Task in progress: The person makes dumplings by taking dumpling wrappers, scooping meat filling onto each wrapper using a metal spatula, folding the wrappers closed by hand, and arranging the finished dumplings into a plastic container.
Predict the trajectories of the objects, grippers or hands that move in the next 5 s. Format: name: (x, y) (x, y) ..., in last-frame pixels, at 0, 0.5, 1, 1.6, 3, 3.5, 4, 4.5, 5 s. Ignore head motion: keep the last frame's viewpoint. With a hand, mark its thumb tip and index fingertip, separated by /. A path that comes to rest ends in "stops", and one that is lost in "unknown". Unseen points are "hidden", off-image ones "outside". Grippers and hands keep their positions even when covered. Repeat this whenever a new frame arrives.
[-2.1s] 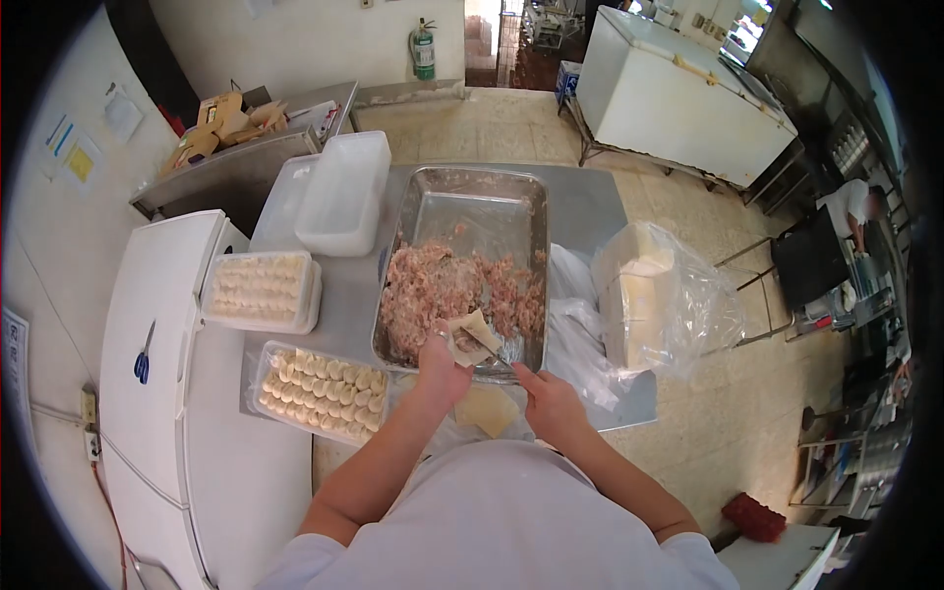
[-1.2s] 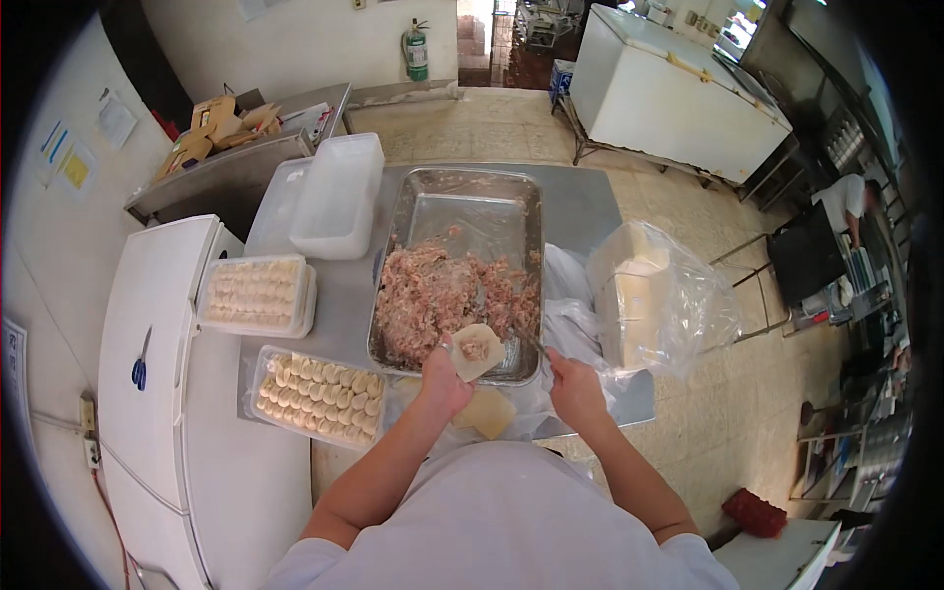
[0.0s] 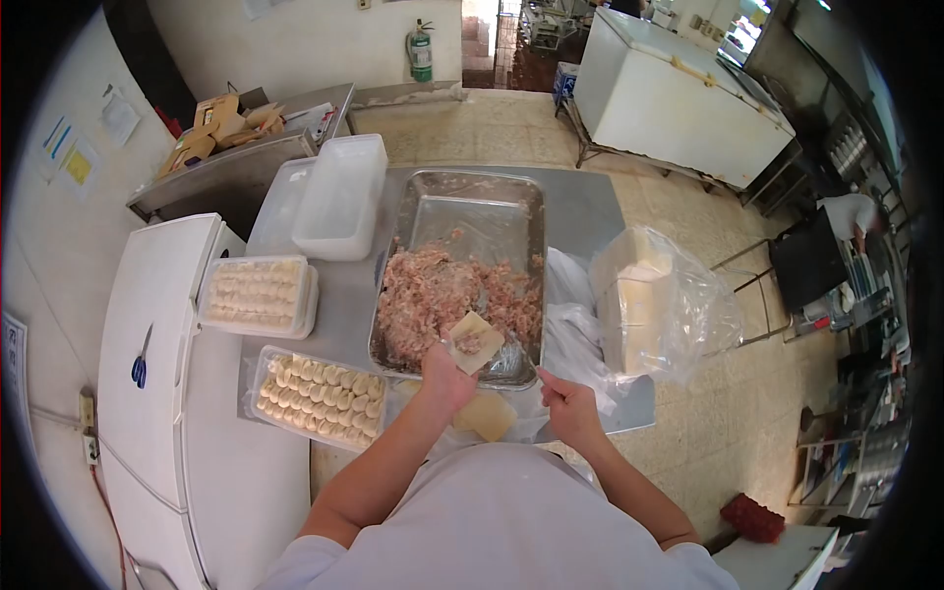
metal spatula: (529, 361) (547, 374) (524, 368) (522, 381) (523, 379) (511, 385) (535, 382) (442, 370) (421, 361)
dumpling wrapper: (472, 342) (484, 348) (476, 353) (477, 354) (488, 357) (483, 345) (453, 374) (437, 415) (284, 371)
left hand: (444, 331)/(469, 323) (458, 334)/(482, 329) (450, 337)/(478, 332) (451, 335)/(481, 333) (458, 335)/(489, 340) (471, 374)/(475, 369) (474, 394)/(464, 374) (463, 429)/(449, 414) (290, 365)/(298, 375)
right hand: (548, 392)/(538, 373) (577, 409)/(568, 387) (550, 401)/(538, 378) (547, 408)/(534, 387) (560, 411)/(545, 392) (531, 415)/(522, 402) (553, 410)/(548, 392) (454, 411)/(456, 413) (426, 404)/(431, 407)

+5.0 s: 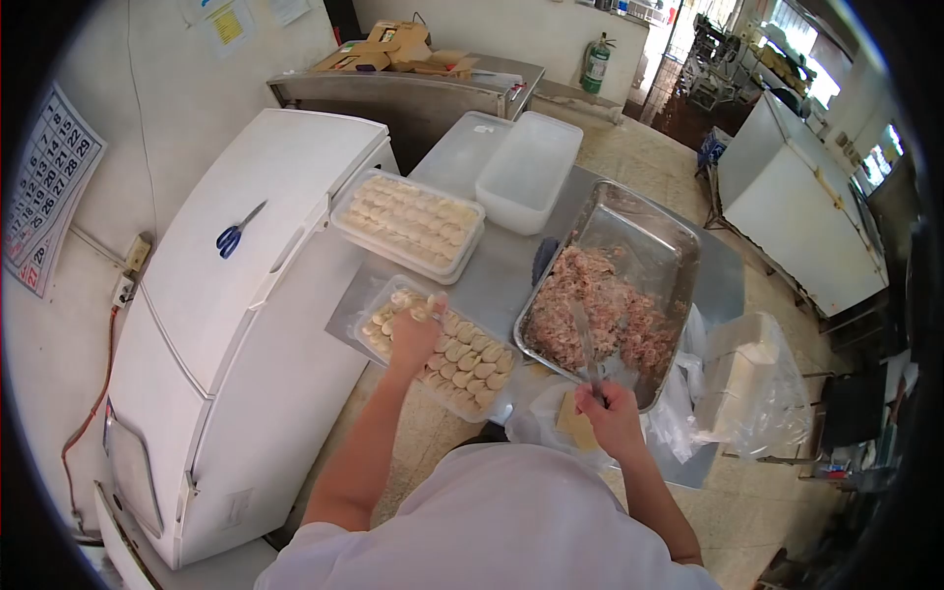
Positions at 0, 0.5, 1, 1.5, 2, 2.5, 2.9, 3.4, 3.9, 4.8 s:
metal spatula: (590, 355) (583, 367) (600, 372) (626, 372) (647, 395) (660, 401) (646, 396) (642, 385) (645, 386) (661, 378)
dumpling wrapper: (426, 308) (419, 290) (419, 294) hidden hidden hidden hidden hidden hidden hidden
dumpling wrapper: hidden hidden hidden hidden hidden hidden hidden (610, 421) (528, 370) (556, 370)
left hand: (438, 306)/(438, 319) (425, 300)/(408, 297) (424, 301)/(408, 299) (596, 428)/(594, 419) (592, 434)/(593, 424) (591, 428)/(595, 423) (612, 424)/(609, 422) (602, 424)/(603, 422) (510, 362)/(522, 359) (536, 353)/(558, 348)
right hand: (580, 396)/(578, 401) (573, 403)/(569, 409) (591, 408)/(587, 414) (620, 409)/(616, 413) (646, 426)/(642, 433) (659, 427)/(653, 439) (642, 430)/(638, 437) (625, 415)/(623, 427) (653, 415)/(651, 403) (671, 399)/(669, 403)

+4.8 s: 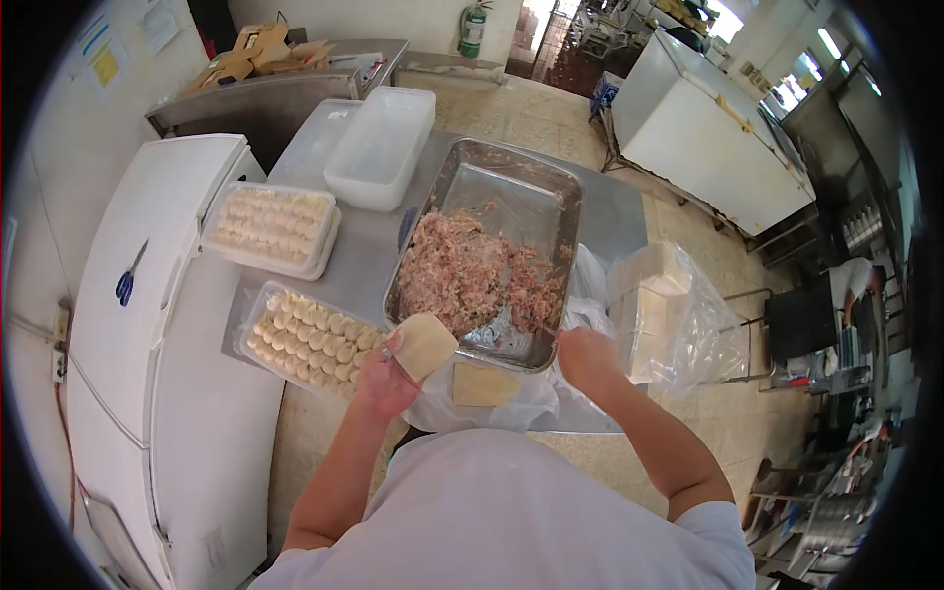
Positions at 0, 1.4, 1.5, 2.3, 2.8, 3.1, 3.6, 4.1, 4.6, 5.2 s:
metal spatula: (550, 330) (517, 355) (513, 353) (492, 353) (489, 348) (516, 334) (490, 350) (472, 349) (469, 340) (470, 350)
dumpling wrapper: (423, 345) (414, 352) (410, 353) (407, 346) (436, 319) (425, 319) (408, 336) (394, 337) (417, 322) (434, 309)
left hand: (396, 332)/(421, 322) (388, 334)/(417, 328) (382, 336)/(412, 328) (383, 332)/(411, 324) (410, 309)/(432, 300) (396, 304)/(418, 296) (380, 322)/(404, 313) (364, 325)/(387, 316) (386, 310)/(410, 302) (414, 314)/(431, 305)
right hand: (566, 352)/(567, 355) (551, 367)/(540, 365) (547, 366)/(536, 362) (516, 368)/(504, 358) (534, 379)/(512, 357) (544, 364)/(526, 344) (527, 365)/(507, 353) (505, 360)/(488, 348) (511, 369)/(491, 347) (494, 374)/(482, 355)

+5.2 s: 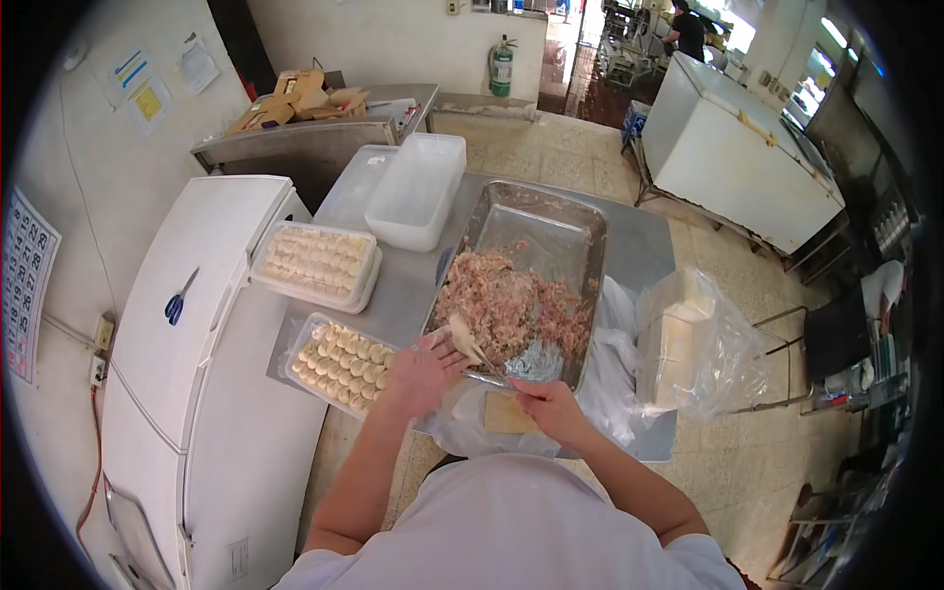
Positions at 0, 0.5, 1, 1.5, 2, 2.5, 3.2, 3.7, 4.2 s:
metal spatula: (497, 378) (498, 384) (523, 368) (499, 350) (475, 361) (491, 366) (552, 356) (573, 369) (529, 363)
dumpling wrapper: (463, 339) (459, 365) (495, 398) (413, 377) (310, 332) (314, 327) hidden hidden hidden
left hand: (444, 343)/(461, 336) (469, 383)/(462, 362) (514, 413)/(503, 401) (432, 379)/(431, 386) (318, 334)/(312, 336) (319, 339)/(307, 337) (519, 421)/(514, 412) (526, 426)/(530, 421) (463, 388)/(472, 383)
right hand: (519, 399)/(508, 382) (537, 403)/(521, 388) (514, 405)/(516, 404) (497, 396)/(498, 402) (479, 404)/(481, 410) (491, 406)/(490, 412) (549, 398)/(546, 400) (574, 405)/(568, 406) (558, 382)/(540, 368)

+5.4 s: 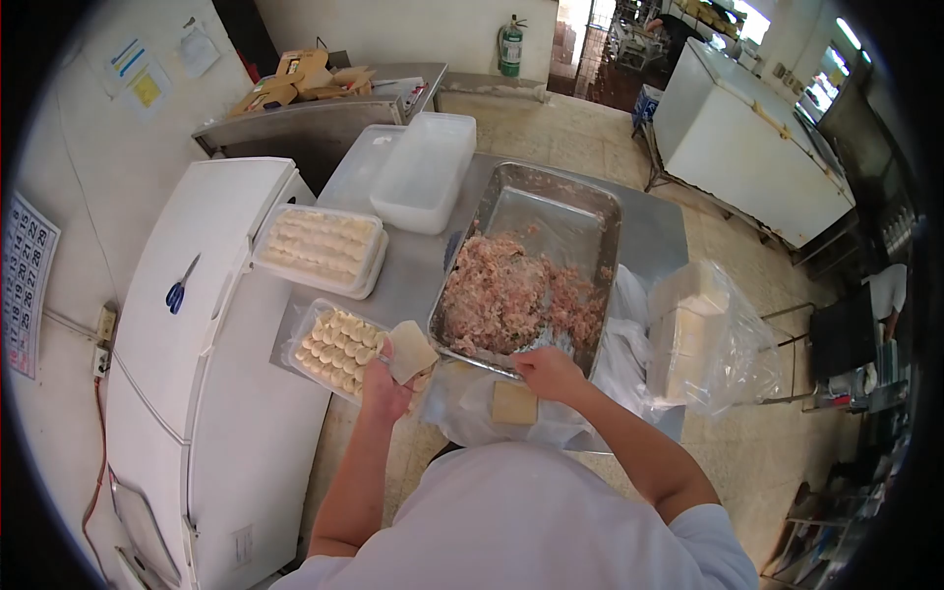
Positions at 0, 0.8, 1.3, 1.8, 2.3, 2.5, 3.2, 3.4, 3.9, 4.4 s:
metal spatula: (496, 358) (520, 353) (516, 368) (491, 358) (493, 364) (495, 368) (527, 366) (507, 361) (491, 330) (487, 344)
dumpling wrapper: (409, 351) (448, 334) (430, 347) (458, 346) (461, 337) (466, 343) (454, 362) (480, 383) (422, 369) (317, 304)
left hand: (388, 341)/(405, 333) (421, 322)/(445, 312) (405, 330)/(430, 323) (431, 330)/(460, 325) (434, 325)/(463, 320) (440, 323)/(468, 322) (477, 378)/(463, 366) (503, 395)/(491, 387) (439, 378)/(442, 376) (325, 309)/(315, 308)
right hand: (522, 366)/(516, 362) (559, 390)/(540, 369) (549, 380)/(534, 372) (536, 386)/(515, 365) (535, 391)/(514, 372) (529, 394)/(517, 373) (562, 390)/(555, 374) (508, 399)/(505, 391) (491, 377)/(489, 381) (490, 386)/(493, 397)

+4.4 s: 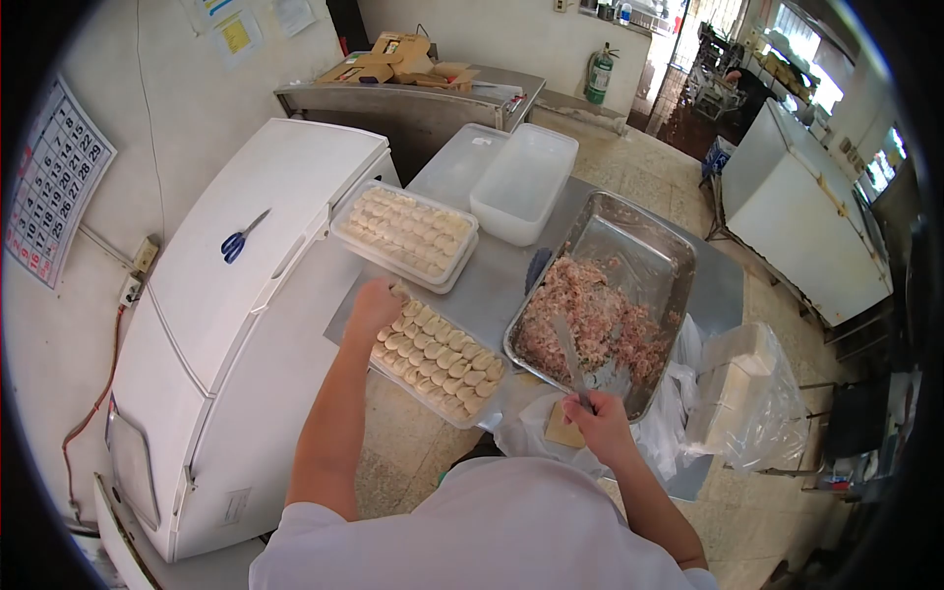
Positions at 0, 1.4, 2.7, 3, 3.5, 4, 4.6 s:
metal spatula: (574, 364) (623, 383) (601, 410) (615, 388) (614, 390) (594, 395) (581, 385)
dumpling wrapper: hidden hidden (530, 392) (516, 377) (519, 376) (510, 374) (534, 351)
left hand: (405, 296)/(392, 292) (572, 434)/(574, 424) (504, 386)/(516, 381) (496, 365)/(516, 362) (496, 362)/(521, 358) (486, 357)/(513, 354) (511, 334)/(537, 331)
right hand: (568, 405)/(568, 415) (612, 419)/(608, 422) (604, 442)/(605, 440) (633, 414)/(626, 404) (630, 409)/(623, 403) (621, 410)/(610, 404) (612, 418)/(599, 395)

